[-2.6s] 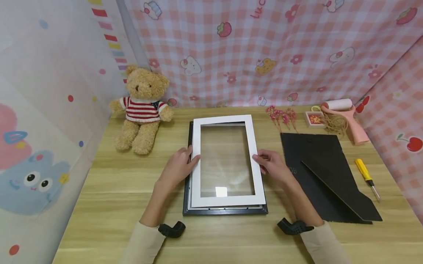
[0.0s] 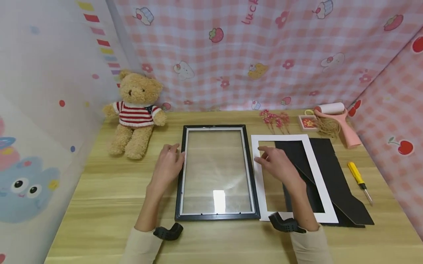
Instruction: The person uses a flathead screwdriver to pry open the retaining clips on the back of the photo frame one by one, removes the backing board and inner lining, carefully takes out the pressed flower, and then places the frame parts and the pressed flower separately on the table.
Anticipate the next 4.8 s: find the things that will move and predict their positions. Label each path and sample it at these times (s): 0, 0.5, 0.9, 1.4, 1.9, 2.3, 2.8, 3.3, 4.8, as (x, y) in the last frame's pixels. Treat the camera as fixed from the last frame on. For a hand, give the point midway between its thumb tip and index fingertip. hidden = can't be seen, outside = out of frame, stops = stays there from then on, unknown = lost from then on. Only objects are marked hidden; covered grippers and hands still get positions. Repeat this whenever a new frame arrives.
clear glass pane: (216, 171) (216, 170) (215, 170) (215, 169) (216, 169) (216, 169) (217, 168) (215, 167) (137, 198)
left hand: (184, 149) (185, 152) (184, 150) (183, 149) (184, 151) (187, 156) (189, 157) (185, 156) (109, 178)
right hand: (255, 153) (246, 158) (245, 159) (245, 159) (246, 159) (247, 160) (247, 161) (245, 157) (174, 185)

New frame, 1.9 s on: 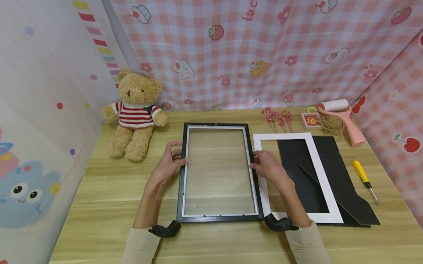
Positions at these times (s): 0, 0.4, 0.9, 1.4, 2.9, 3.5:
clear glass pane: (218, 170) (218, 170) (219, 169) (217, 168) (139, 200) hidden
left hand: (185, 151) (188, 157) (191, 158) (186, 157) (110, 180) unknown
right hand: (248, 159) (249, 159) (249, 161) (247, 157) (176, 187) unknown

